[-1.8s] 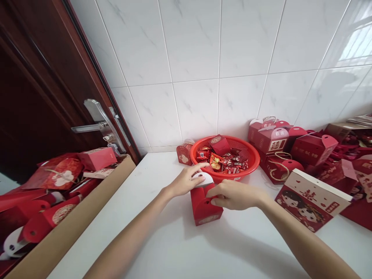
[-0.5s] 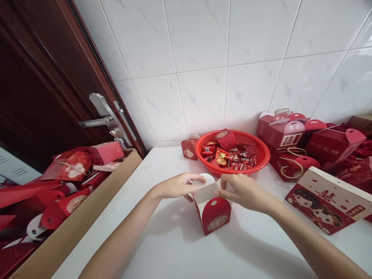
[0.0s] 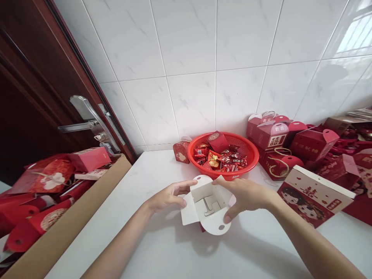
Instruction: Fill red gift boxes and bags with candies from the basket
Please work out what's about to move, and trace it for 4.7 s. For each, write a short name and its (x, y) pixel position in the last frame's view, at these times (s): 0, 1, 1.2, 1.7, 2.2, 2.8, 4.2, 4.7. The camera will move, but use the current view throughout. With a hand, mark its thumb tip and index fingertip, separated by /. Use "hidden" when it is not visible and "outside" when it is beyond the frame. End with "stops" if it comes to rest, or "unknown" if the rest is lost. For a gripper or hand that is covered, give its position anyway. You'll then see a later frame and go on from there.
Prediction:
handful of red wrapped candies: hidden hidden hidden hidden (224, 149) (217, 153) (236, 142) (240, 143)
right hand: (225, 223)/(213, 184) (226, 175)/(218, 155) (226, 174)/(217, 158) (224, 168)/(215, 158) (225, 153)/(222, 145) (216, 156)/(214, 147) (237, 133)/(238, 137) (241, 134)/(242, 138)

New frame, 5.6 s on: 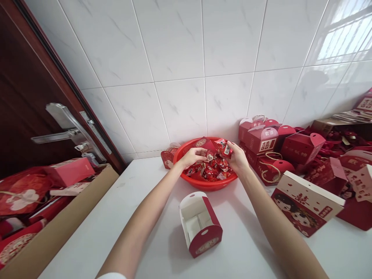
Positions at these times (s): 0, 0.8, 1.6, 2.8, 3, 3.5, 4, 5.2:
red gift box with round gold emblem: (200, 225) (200, 225) (202, 219) (193, 211) (193, 211) (191, 217) (192, 216) (193, 228)
handful of red wrapped candies: (224, 148) (218, 150) (197, 200) (184, 220) (184, 220) (184, 220) hidden hidden
left hand: (208, 160)/(209, 153) (198, 174)/(196, 177) (185, 218)/(199, 188) (182, 213)/(187, 182) (179, 218)/(188, 187) (176, 228)/(185, 187) (185, 213)/(190, 181) (187, 236)/(200, 219)
right hand: (225, 141)/(227, 143) (220, 144)/(219, 145) (195, 196)/(204, 199) (205, 207)/(208, 194) (207, 205)/(207, 192) (200, 215)/(194, 202) (201, 223)/(199, 211) (189, 235)/(190, 208)

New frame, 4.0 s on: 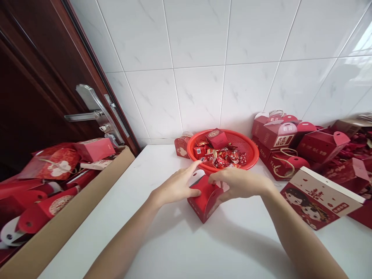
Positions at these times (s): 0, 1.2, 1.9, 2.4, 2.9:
red gift box with round gold emblem: (205, 197) (206, 207) (299, 149) (294, 148) (298, 147)
left hand: (200, 193)/(204, 166) (205, 209)/(214, 198) (199, 205)/(210, 185) (198, 206)/(209, 187) (196, 207)/(207, 186)
right hand: (215, 202)/(213, 192) (203, 211)/(203, 190) (289, 138)/(299, 137) (278, 136)/(291, 133) (250, 131)/(249, 139)

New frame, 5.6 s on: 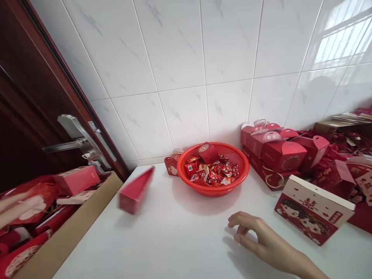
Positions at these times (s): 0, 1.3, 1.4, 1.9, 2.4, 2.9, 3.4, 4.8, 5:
red floral gift bag with white flap: hidden (162, 191) (162, 193) (165, 202) (181, 221) (183, 214) (192, 201) (207, 210) (207, 210)
red and white candy packet: hidden hidden hidden hidden hidden hidden hidden (202, 168) (201, 180)
right hand: (236, 235)/(228, 231) (171, 191)/(168, 194) (172, 192)/(169, 194) (184, 196)/(184, 201) (208, 218)/(199, 216) (210, 226)/(196, 229) (225, 166)/(219, 166) (208, 169)/(208, 166) (206, 184)/(204, 180)

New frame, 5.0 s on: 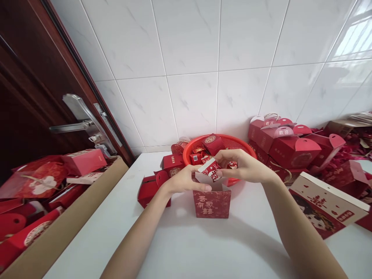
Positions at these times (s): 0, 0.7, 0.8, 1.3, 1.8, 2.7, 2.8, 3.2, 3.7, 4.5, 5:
orange-red wrapped candies: hidden hidden hidden hidden (223, 153) (225, 148) (225, 148) (226, 150) (222, 157) (218, 161) (223, 159)
left hand: (212, 190)/(216, 179) (212, 195)/(218, 179) (212, 194)/(218, 180) (212, 170)/(216, 171) (212, 179)/(210, 172) (214, 153)/(211, 155) (214, 153)/(210, 154) (213, 153)/(211, 152) (211, 156)/(210, 154) (211, 168)/(209, 165) (213, 163)/(213, 161)
right hand: (216, 174)/(213, 170) (224, 166)/(221, 163) (225, 174)/(220, 169) (222, 174)/(220, 173) (222, 155)/(225, 154) (224, 151)/(229, 149) (224, 151)/(229, 150) (223, 152)/(229, 151) (223, 154)/(227, 153) (224, 157)/(225, 157) (224, 155)/(225, 156)

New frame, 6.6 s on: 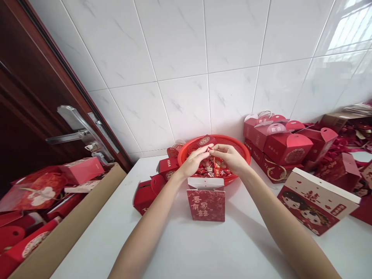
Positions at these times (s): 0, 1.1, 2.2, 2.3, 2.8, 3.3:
red floral gift bag with white flap: (206, 201) (211, 212) (212, 217) stops
orange-red wrapped candies: (213, 152) (220, 184) hidden hidden hidden hidden
left hand: (209, 152)/(213, 143) (208, 229)/(216, 194) (207, 240)/(216, 209) (207, 239)/(217, 211) (208, 239)/(219, 212) (207, 239)/(220, 213)
right hand: (207, 151)/(211, 154) (208, 193)/(206, 196) (224, 171)/(214, 168) (224, 171)/(208, 167) (215, 180)/(203, 171) (214, 179)/(214, 184)

